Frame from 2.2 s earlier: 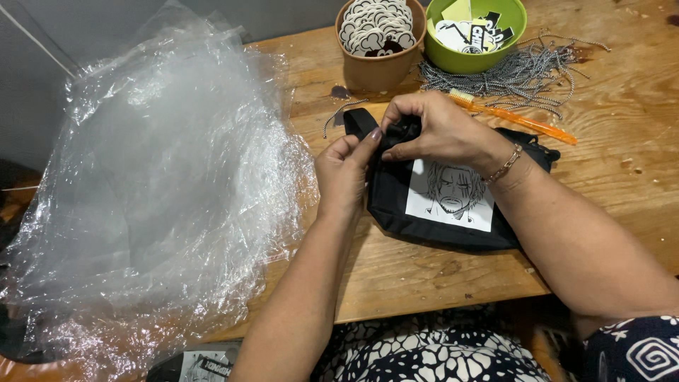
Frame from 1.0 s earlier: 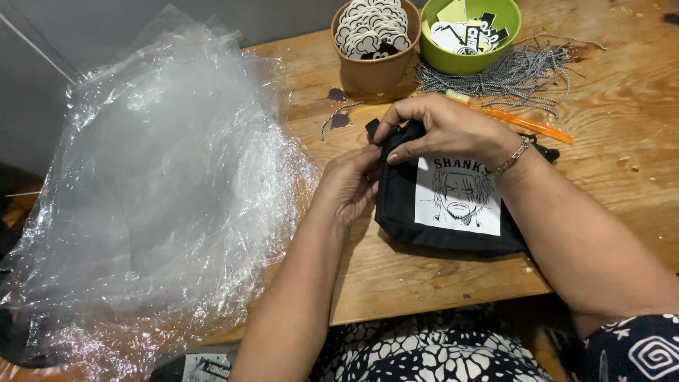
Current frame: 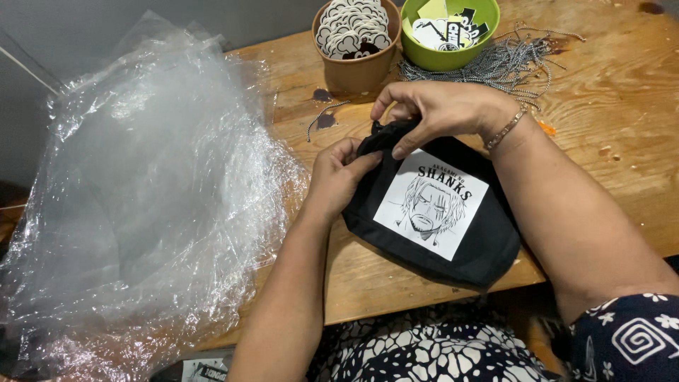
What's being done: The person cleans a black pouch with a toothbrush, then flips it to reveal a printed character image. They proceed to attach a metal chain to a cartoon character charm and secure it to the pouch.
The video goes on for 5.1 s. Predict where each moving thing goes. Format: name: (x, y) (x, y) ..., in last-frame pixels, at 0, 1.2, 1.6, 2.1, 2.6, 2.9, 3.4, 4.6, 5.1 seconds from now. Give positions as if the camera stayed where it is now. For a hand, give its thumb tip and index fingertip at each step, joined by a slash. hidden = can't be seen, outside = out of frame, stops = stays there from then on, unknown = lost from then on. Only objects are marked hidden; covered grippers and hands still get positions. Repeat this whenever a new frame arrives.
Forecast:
black pouch with printed character: (433, 205) (442, 195) (438, 201) (434, 193) (429, 194) (430, 194) (423, 194) (424, 191) (418, 185)
left hand: (384, 157)/(380, 155) (365, 169)/(355, 189) (372, 174)/(352, 181) (417, 188)/(421, 145) (420, 191)/(393, 153) (419, 186)/(394, 149) (435, 192)/(414, 152) (433, 195)/(414, 153) (430, 190)/(395, 145)
right hand: (394, 159)/(377, 123) (399, 152)/(395, 153) (387, 163)/(383, 147) (417, 204)/(423, 149) (414, 214)/(422, 156) (420, 207)/(421, 155) (436, 200)/(434, 149) (452, 173)/(487, 116) (422, 171)/(447, 111)

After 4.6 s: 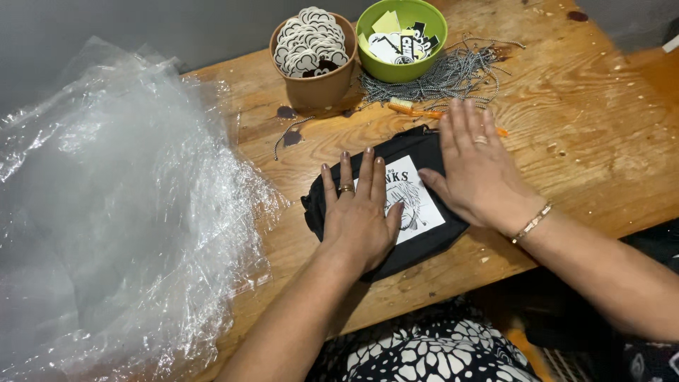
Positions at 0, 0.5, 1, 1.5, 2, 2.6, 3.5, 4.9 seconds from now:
black pouch with printed character: (393, 199) (385, 191) (385, 191) (384, 190) (383, 191) (374, 181) (371, 184) (370, 195)
left hand: (401, 203)/(379, 163) (397, 198)/(360, 156) (398, 198)/(359, 156) (397, 200)/(360, 158) (403, 198)/(360, 152) (396, 203)/(355, 151) (389, 204)/(351, 157) (317, 86)/(303, 72)
right hand: (417, 179)/(444, 123) (388, 180)/(406, 121) (392, 164)/(419, 110) (384, 159)/(403, 106) (380, 202)/(371, 144) (372, 194)/(370, 133) (370, 202)/(356, 157) (325, 64)/(333, 53)

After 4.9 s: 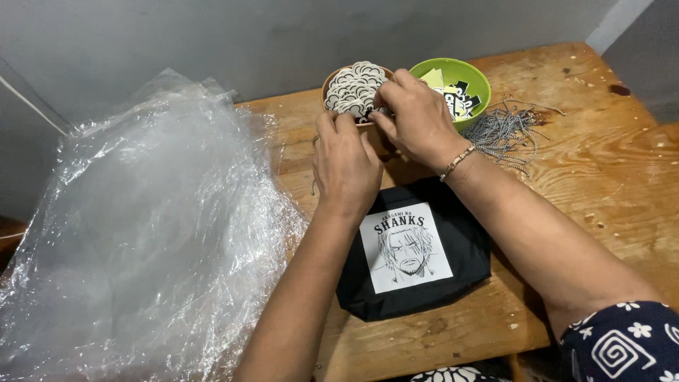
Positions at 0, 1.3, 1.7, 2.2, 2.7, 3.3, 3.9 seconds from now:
cartoon skull and crossbones charm: (373, 111) (408, 187) (413, 189) (415, 204) (411, 233) (392, 239) (395, 234)
left hand: (365, 135)/(353, 121) (408, 175)/(405, 167) (409, 188)/(399, 174) (404, 198)/(402, 183) (414, 206)/(408, 208) (398, 219)/(389, 221) (397, 213)/(390, 215)
right hand: (374, 114)/(382, 105) (442, 173)/(431, 156) (437, 181)/(435, 179) (436, 186)/(438, 179) (426, 208)/(426, 204) (431, 158)/(430, 158) (420, 160)/(418, 158)

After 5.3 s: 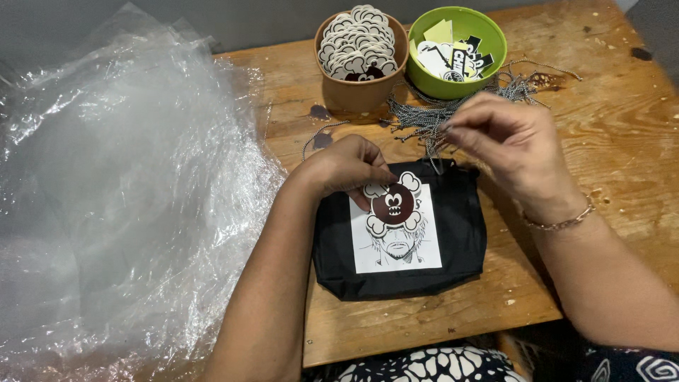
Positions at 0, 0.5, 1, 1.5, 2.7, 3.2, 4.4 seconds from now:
cartoon skull and crossbones charm: (394, 205) (395, 203) (394, 207) (395, 204) (404, 203) (409, 198) (407, 196)
metal ball chain: (433, 152) (430, 165) (427, 182) (427, 179) (411, 181) (410, 177) (416, 174)
left hand: (397, 180)/(386, 184) (398, 179)/(388, 183) (395, 184)/(390, 186) (397, 182)/(389, 183) (403, 189)/(402, 182) (402, 190)/(405, 179) (404, 169)/(402, 171)
right hand: (450, 140)/(447, 129) (473, 138)/(470, 131) (432, 174)/(433, 177) (432, 160)/(422, 155) (419, 177)/(415, 178) (414, 173)/(418, 174) (404, 173)/(405, 174)

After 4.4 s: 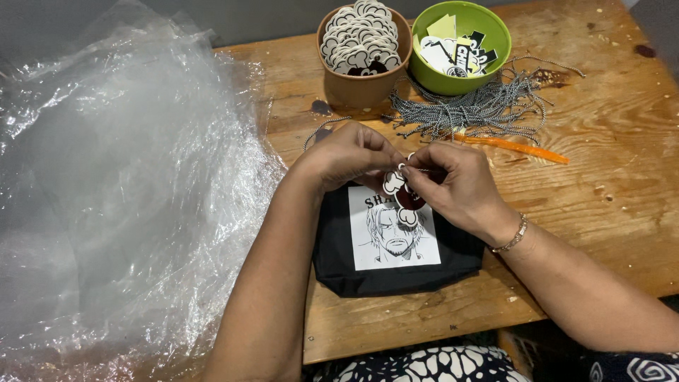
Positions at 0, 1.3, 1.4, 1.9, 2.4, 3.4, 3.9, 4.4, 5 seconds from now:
cartoon skull and crossbones charm: (410, 192) (412, 184) (413, 184) (413, 181) (416, 175) (421, 170) stops
metal ball chain: (419, 170) hidden hidden hidden (421, 152) (441, 158) (447, 156) (436, 149) (441, 154)
left hand: (406, 165)/(404, 167) (415, 159)/(410, 159) (415, 158)/(409, 158) (412, 157)/(405, 156) (408, 164)/(412, 150) (414, 162)/(418, 138) (414, 158)/(422, 132) (414, 160)/(423, 143) (415, 157)/(425, 146)
right hand: (407, 169)/(407, 170) (411, 166)/(411, 163) (410, 165)/(410, 160) (417, 162)/(414, 158) (421, 153)/(419, 149) (425, 152)/(430, 153) (430, 152)/(435, 151) stops

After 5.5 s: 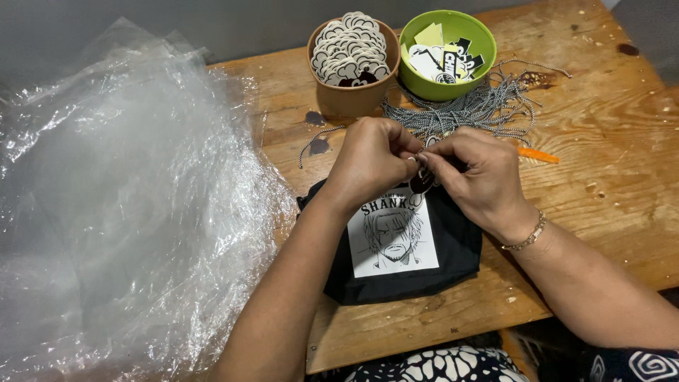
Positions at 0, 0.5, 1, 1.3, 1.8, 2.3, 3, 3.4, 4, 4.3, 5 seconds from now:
left hand: (412, 165)/(421, 153) (416, 159)/(420, 148) (424, 150)/(420, 142) (426, 155)/(423, 141) (417, 154)/(415, 139) (414, 154)/(413, 143) (414, 169)/(415, 140) (412, 170)/(412, 145) (406, 164)/(409, 148) (413, 166)/(415, 149) (416, 168)/(420, 138)

